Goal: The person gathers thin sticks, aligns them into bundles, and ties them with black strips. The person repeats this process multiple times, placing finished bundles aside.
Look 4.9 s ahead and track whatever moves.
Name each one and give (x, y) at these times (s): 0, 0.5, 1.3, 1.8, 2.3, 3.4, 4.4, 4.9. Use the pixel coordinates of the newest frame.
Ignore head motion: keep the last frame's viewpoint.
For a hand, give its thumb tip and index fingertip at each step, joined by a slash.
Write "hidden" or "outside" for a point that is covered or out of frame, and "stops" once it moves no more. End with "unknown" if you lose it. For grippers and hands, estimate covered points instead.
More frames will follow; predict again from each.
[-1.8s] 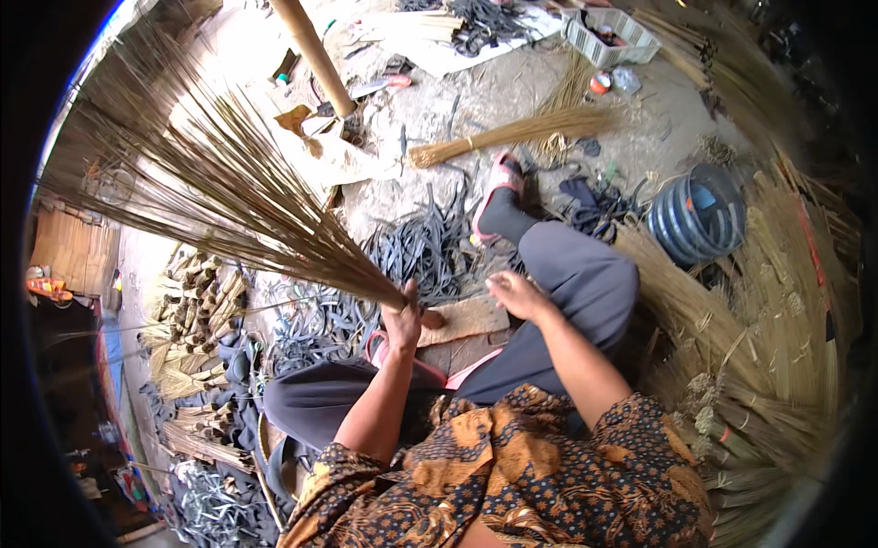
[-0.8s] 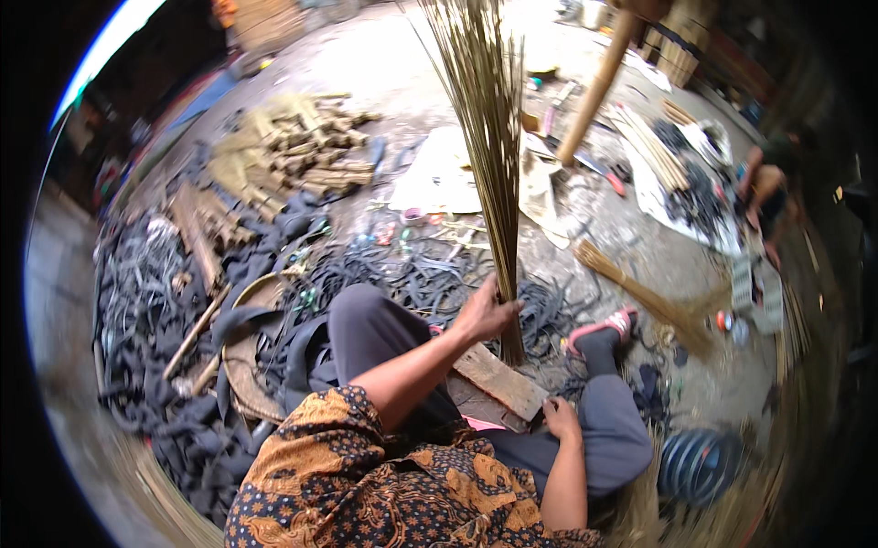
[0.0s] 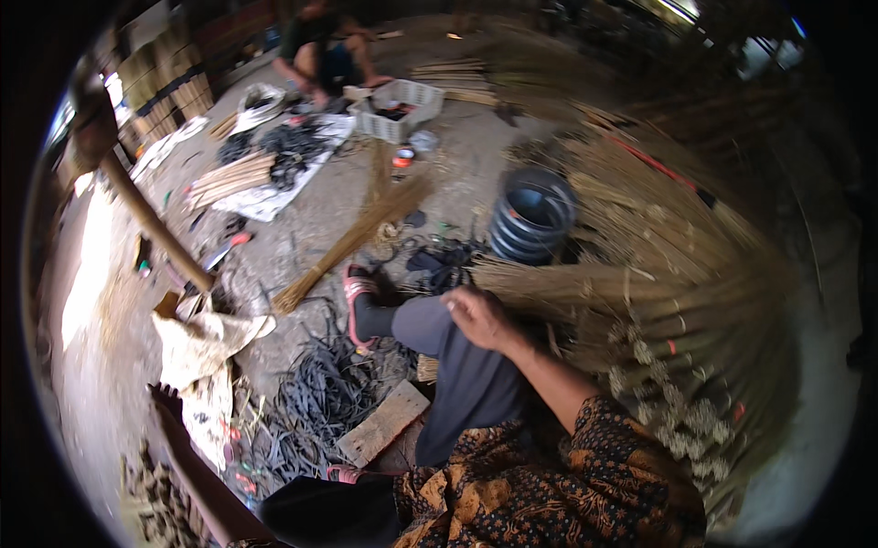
bundle of thin sticks: hidden (724, 366) (727, 351) (720, 338) (508, 198) (364, 205) (311, 282) (339, 339)
left hand: (148, 393)/(155, 381) (224, 358)/(227, 360) (218, 387)/(221, 390) (225, 368)/(228, 372) (392, 319)/(401, 288) (408, 365)/(384, 326) (361, 383)/(355, 384) (395, 398)/(395, 401)
right hand: (449, 301)/(444, 297) (693, 329)/(695, 325) (718, 354)/(710, 357) (710, 330)/(707, 329) (517, 356)/(491, 334) (350, 305)/(344, 281) (489, 252)/(482, 248) (368, 390)/(381, 402)

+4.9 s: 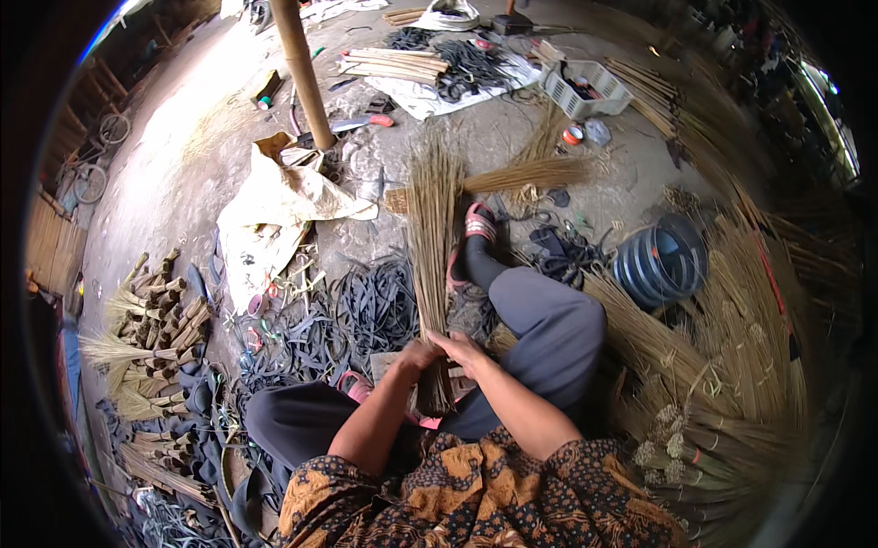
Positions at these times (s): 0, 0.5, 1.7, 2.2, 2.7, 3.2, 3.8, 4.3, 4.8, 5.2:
bundle of thin sticks: (432, 267) (437, 277) (426, 289) (419, 280) (377, 221) (316, 197) (447, 212) (364, 240) (457, 203) (483, 196)
loose bunch of thin sticks: hidden hidden (451, 289) (466, 270) (583, 184) (539, 222) stops
left hand: (447, 350)/(444, 352) (446, 347)/(447, 346) (440, 349)/(438, 351) (429, 343)/(421, 356) (405, 301)/(397, 309) (366, 297)/(362, 301) (449, 304)/(443, 302) (423, 335)/(415, 314) (447, 342)/(439, 342) (465, 334)/(452, 328)
right hand: (430, 330)/(432, 346) (443, 335)/(439, 336) (441, 335)/(437, 340) (450, 306)/(456, 313) (596, 261)/(604, 257) (582, 284)/(598, 279) (398, 256)/(391, 257) (373, 320)/(371, 305) (417, 259)/(412, 253) (438, 256)/(433, 259)

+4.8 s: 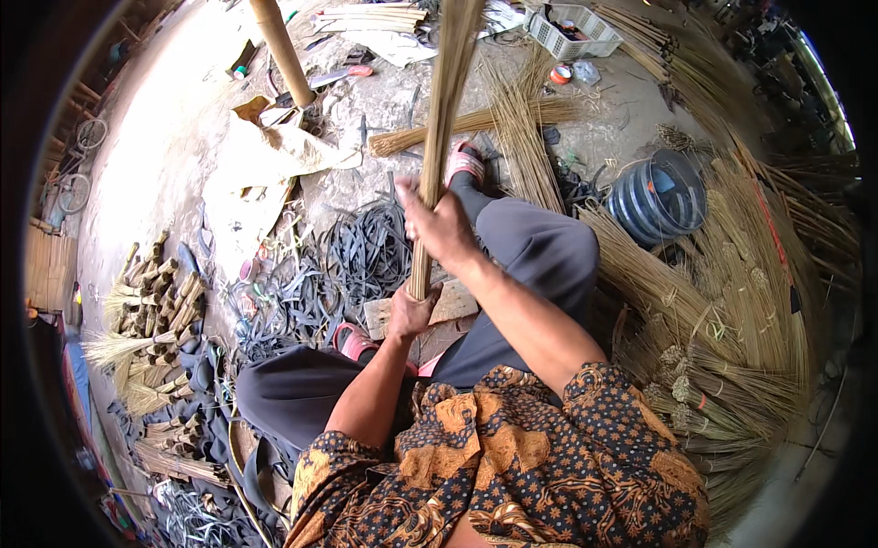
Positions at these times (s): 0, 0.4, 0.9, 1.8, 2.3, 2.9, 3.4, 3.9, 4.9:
bundle of thin sticks: (439, 137) (465, 126) (416, 150) (385, 144) (383, 121) (377, 133) (384, 119) (378, 120) (457, 62)
a few thin sticks: hidden hidden hidden hidden hidden (588, 196) (572, 210) (663, 192) hidden
left hand: (439, 283)/(432, 284) (456, 271)/(443, 266) (436, 260)/(426, 272) (410, 262)/(398, 274) (412, 258)/(402, 271) (412, 259)/(402, 270) (416, 256)/(405, 267) (417, 254)/(407, 265) (442, 258)/(432, 236)
right hand: (399, 193)/(393, 189) (420, 188)/(417, 193) (499, 158)/(493, 152) (568, 262)/(576, 265) (583, 252)/(586, 253) (595, 249)/(600, 243) (580, 278)/(591, 271) (643, 224)/(638, 222) (392, 146)/(392, 144)

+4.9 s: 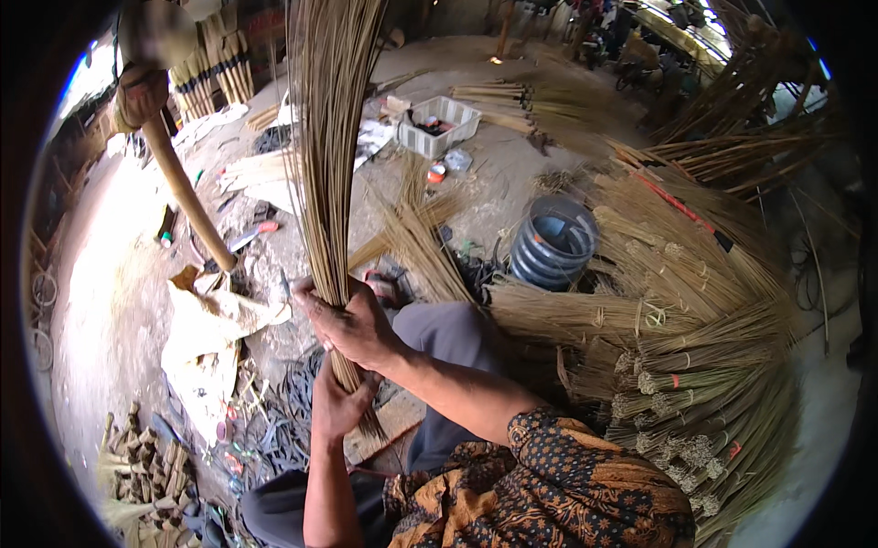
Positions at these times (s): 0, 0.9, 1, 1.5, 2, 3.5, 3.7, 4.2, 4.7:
bundle of thin sticks: (327, 219) (298, 341) (302, 336) (239, 330) (339, 253) (249, 311) (238, 324) (251, 305) (291, 274)
black rubber strip: hidden hidden hidden hidden hidden hidden (355, 359) (339, 354) (277, 361)
left hand: (371, 373)/(358, 359) (366, 402)/(353, 388) (368, 404)/(357, 391) (370, 400)/(366, 393) (384, 387)/(379, 391) (261, 375)/(250, 374) (249, 381)/(240, 384) (251, 383)/(241, 386) (273, 374)/(245, 358)
right hand: (299, 301)/(299, 299) (329, 407)/(323, 403) (332, 403)/(328, 401) (332, 401)/(333, 391) (327, 352)/(320, 343) (367, 363)/(374, 371) (368, 382)/(376, 379) (348, 368)/(349, 371) (287, 370)/(291, 383)

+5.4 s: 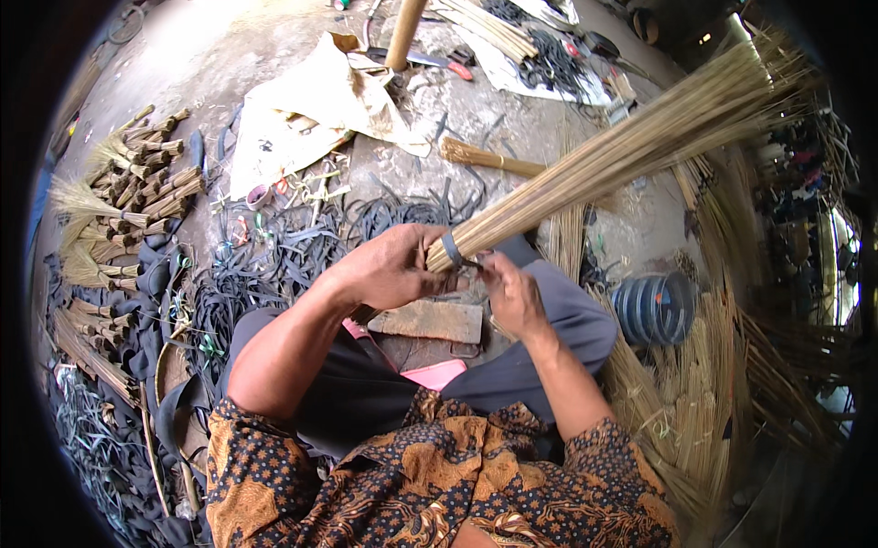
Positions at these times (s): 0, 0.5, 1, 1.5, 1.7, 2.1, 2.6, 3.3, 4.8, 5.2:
bundle of thin sticks: (562, 185) (572, 195) (560, 184) (570, 161) (612, 220) (579, 189) (563, 178) (575, 188) (597, 190) (565, 144)
black rubber strip: (456, 252) (457, 246) (433, 234) (435, 250) (446, 291) (436, 229) (434, 233) (475, 253) (472, 240) (495, 221)
left hand: (456, 293)/(460, 267) (453, 266)/(437, 253) (424, 252)/(418, 228) (434, 257)/(428, 247) (474, 327)/(464, 323) (439, 258)/(421, 247) (428, 248)/(424, 218) (477, 285)/(476, 273) (474, 256)/(460, 235) (497, 238)/(470, 235)
right hand: (479, 269)/(480, 268) (476, 245)/(480, 241) (454, 243)/(445, 260) (477, 294)/(476, 296) (470, 269)/(465, 261) (455, 244)/(465, 245) (447, 245)/(446, 252) (486, 258)/(473, 242) (492, 235)/(494, 208) (510, 231)/(507, 228)

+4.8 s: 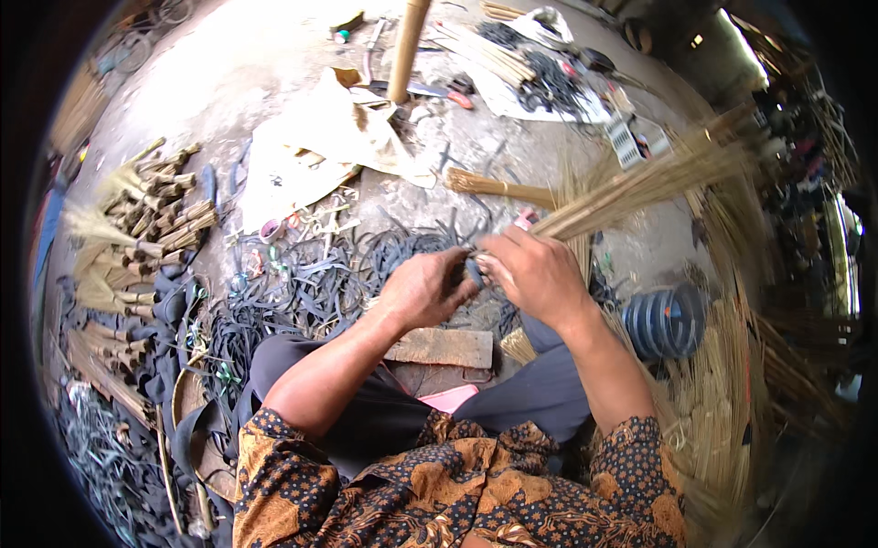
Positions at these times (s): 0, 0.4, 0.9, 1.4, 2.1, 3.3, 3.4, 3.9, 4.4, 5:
bundle of thin sticks: (590, 212) (555, 170) (522, 118) (521, 143) (418, 168) (294, 173) (178, 171) hidden hidden hidden
loose bunch of thin sticks: (579, 253) (579, 253) (579, 253) (579, 253) (579, 253) (579, 253) (579, 253) (579, 253) (568, 273) (564, 264)
black rubber strip: (473, 269) (491, 251) (471, 229) (463, 236) (469, 324) (368, 276) hidden hidden hidden hidden
left hand: (476, 284)/(463, 264) (497, 265)/(473, 264) (476, 237)/(467, 232) (471, 250)/(462, 243) (487, 231)/(480, 222) (371, 268)/(363, 265) (237, 220)/(238, 222) (161, 208)/(170, 201) (234, 253)/(236, 257) (246, 250)/(248, 254)
right hand: (490, 264)/(491, 238) (508, 258)/(506, 255) (488, 248)/(498, 249) (490, 247)/(496, 239) (454, 375)/(450, 368) (490, 339)/(493, 335) (490, 337)/(493, 334) (568, 295)/(560, 286) (558, 332)/(589, 340) (558, 333)/(568, 333)

